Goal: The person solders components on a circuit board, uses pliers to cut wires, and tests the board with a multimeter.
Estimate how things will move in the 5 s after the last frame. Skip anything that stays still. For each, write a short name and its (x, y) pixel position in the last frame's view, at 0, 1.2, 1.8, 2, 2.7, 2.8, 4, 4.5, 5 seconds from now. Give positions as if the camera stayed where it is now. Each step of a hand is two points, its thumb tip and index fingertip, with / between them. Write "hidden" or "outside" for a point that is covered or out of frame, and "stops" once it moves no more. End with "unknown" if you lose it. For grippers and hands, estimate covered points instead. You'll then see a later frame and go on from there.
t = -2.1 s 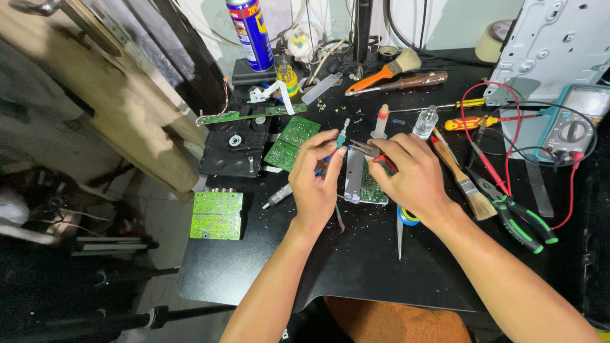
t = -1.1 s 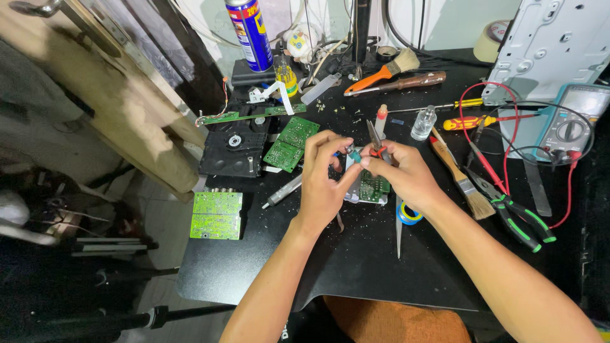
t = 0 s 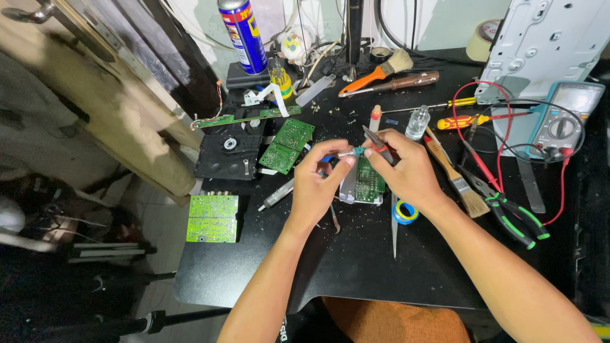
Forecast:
small teal potentiometer: (356, 152) (331, 148) (336, 151) (337, 153) (338, 154) (339, 155) (339, 156) (334, 147) (343, 145)
red-handled needle-nose pliers: (379, 146) (361, 158) (362, 157) (363, 157) (369, 157) (368, 158) (365, 157) (395, 145) (402, 161)
left hand: (353, 161)/(347, 146) (337, 154)/(325, 150) (326, 150)/(332, 147) (329, 153)/(336, 145) (331, 155)/(342, 143) (332, 155)/(343, 143) (332, 155)/(344, 147) (327, 149)/(327, 141) (333, 151)/(335, 144)
right hand: (368, 154)/(370, 146) (354, 166)/(359, 147) (362, 164)/(365, 146) (365, 165)/(367, 147) (366, 168)/(366, 147) (365, 168)/(365, 148) (367, 166)/(366, 150) (386, 153)/(396, 140) (395, 172)/(406, 153)

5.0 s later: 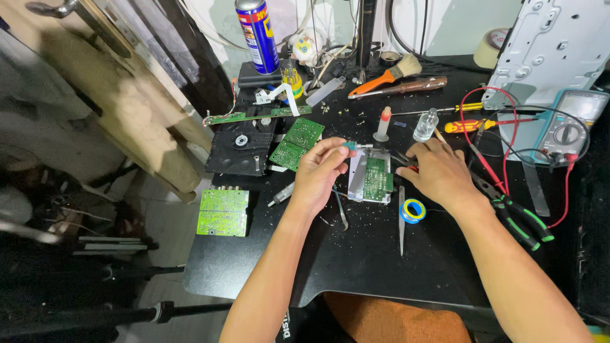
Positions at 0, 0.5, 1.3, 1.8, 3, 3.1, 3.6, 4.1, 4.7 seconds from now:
small teal potentiometer: (352, 146) (358, 152) (359, 153) (356, 152) (406, 139) (421, 137) (420, 150) (406, 151) (410, 164)
red-handled needle-nose pliers: (408, 163) (452, 173) stops
left hand: (343, 151)/(344, 144) (350, 155)/(352, 149) (361, 159)/(349, 142) (357, 160)/(346, 141) (404, 143)/(406, 132) (419, 140)/(420, 128) (414, 152)/(419, 140) (407, 154)/(411, 144) (407, 170)/(413, 149)
right hand: (401, 173)/(412, 155) (378, 162)/(382, 153) (375, 161)/(380, 153) (378, 161)/(382, 152) (596, 132)/outside (585, 131)/(601, 126) (530, 141)/(590, 120) stops

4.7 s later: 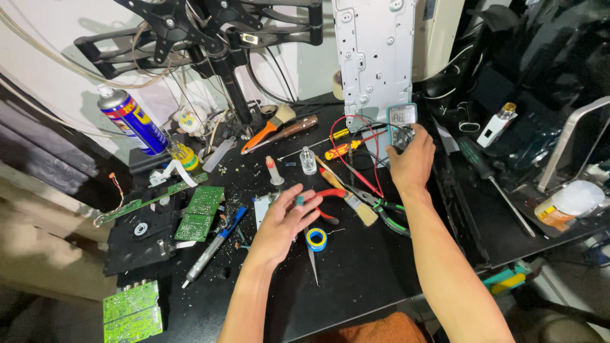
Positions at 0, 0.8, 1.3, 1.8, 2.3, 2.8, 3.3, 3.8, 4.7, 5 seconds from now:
small teal potentiometer: (300, 200) (297, 200) (290, 199) (293, 195) (282, 186) (282, 182) (304, 188) (300, 189) (284, 188) (284, 186)
red and black multimeter probes: (356, 174) (356, 174) (356, 174) (356, 174) (356, 174) (356, 174) hidden hidden (355, 171) (349, 158)
left hand: (298, 206)/(299, 186) (300, 208)/(300, 187) (292, 203)/(296, 190) (288, 198)/(292, 184) (274, 192)/(279, 182) (267, 191)/(269, 187) (290, 199)/(288, 189) (297, 204)/(297, 194) (285, 201)/(284, 180) (284, 200)/(284, 179)
right hand: (387, 149)/(414, 125) (386, 151)/(414, 127) (386, 151)/(413, 126) (388, 152)/(414, 126) (388, 152)/(416, 128) (346, 158)/(348, 150) (314, 186)/(307, 184) (311, 187)/(304, 181) (354, 152)/(356, 154) (343, 164)/(352, 159)

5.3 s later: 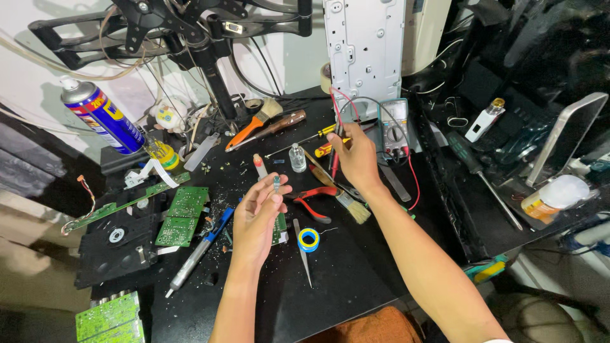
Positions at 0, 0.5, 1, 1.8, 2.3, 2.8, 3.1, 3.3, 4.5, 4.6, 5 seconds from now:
small teal potentiometer: (276, 182) (275, 184) (269, 184) (264, 182) (264, 184) (265, 182) (226, 155) (212, 139) (250, 130) (253, 130) (262, 139)
red and black multimeter probes: (336, 155) (305, 165) (294, 172) (307, 167) (310, 168) (316, 169) (316, 120) (301, 95) (303, 100) (301, 102) (286, 101)
left hand: (277, 196)/(276, 176) (276, 196)/(275, 176) (268, 191)/(272, 177) (255, 194)/(267, 174) (251, 195)/(268, 174) (256, 196)/(267, 173) (207, 172)/(235, 140) (194, 160)/(222, 122) (246, 151)/(253, 122) (249, 148)/(254, 121) (261, 149)/(263, 129)
right hand: (329, 139)/(337, 133) (314, 151)/(316, 148) (295, 171)/(290, 165) (301, 167)/(293, 162) (302, 165)/(297, 160) (294, 165)/(291, 157) (301, 117)/(296, 110) (287, 91)/(281, 86) (277, 100)/(284, 94) (279, 100)/(279, 94) (277, 102)/(278, 80)

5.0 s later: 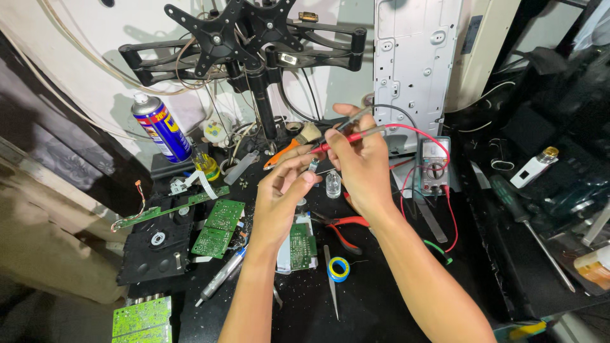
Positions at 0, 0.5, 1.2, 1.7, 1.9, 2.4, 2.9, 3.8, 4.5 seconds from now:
small teal potentiometer: (313, 166) (307, 166) (293, 166) hidden hidden hidden (269, 262) (274, 235) (313, 150)
red and black multimeter probes: (341, 134) (333, 143) (328, 147) (318, 161) (314, 163) (314, 164) (304, 165) (320, 157) (360, 132)
left hand: (311, 176)/(313, 156) (301, 173)/(309, 158) (289, 165)/(296, 160) (290, 170)/(294, 166) (292, 169)/(298, 165) (281, 173)/(287, 159) (268, 250)/(269, 246) (278, 246)/(280, 229) (315, 162)/(308, 134)
right hand: (332, 134)/(335, 114) (336, 137)/(327, 134) (332, 140)/(322, 139) (324, 160)/(318, 159) (316, 157)/(305, 149) (315, 160)/(303, 155) (309, 160)/(298, 155) (321, 151)/(309, 147) (367, 124)/(352, 120)

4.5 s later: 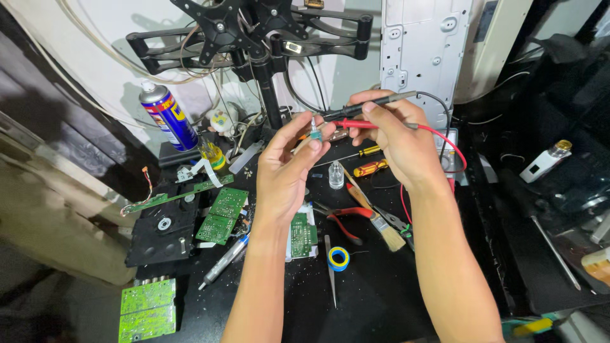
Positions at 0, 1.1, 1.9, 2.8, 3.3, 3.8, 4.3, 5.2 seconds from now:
small teal potentiometer: (315, 133) (287, 128) stops
red and black multimeter probes: (362, 115) (339, 126) stops
left hand: (317, 146)/(310, 117) (276, 138)/(277, 112) (281, 141)/(278, 112) stops
right hand: (369, 108)/(355, 103) (343, 119)/(328, 109) (342, 121)/(326, 112) (345, 119)/(329, 111) (342, 118)/(327, 112) (343, 119)/(329, 112) (340, 120)/(326, 114) (339, 121)/(327, 112)

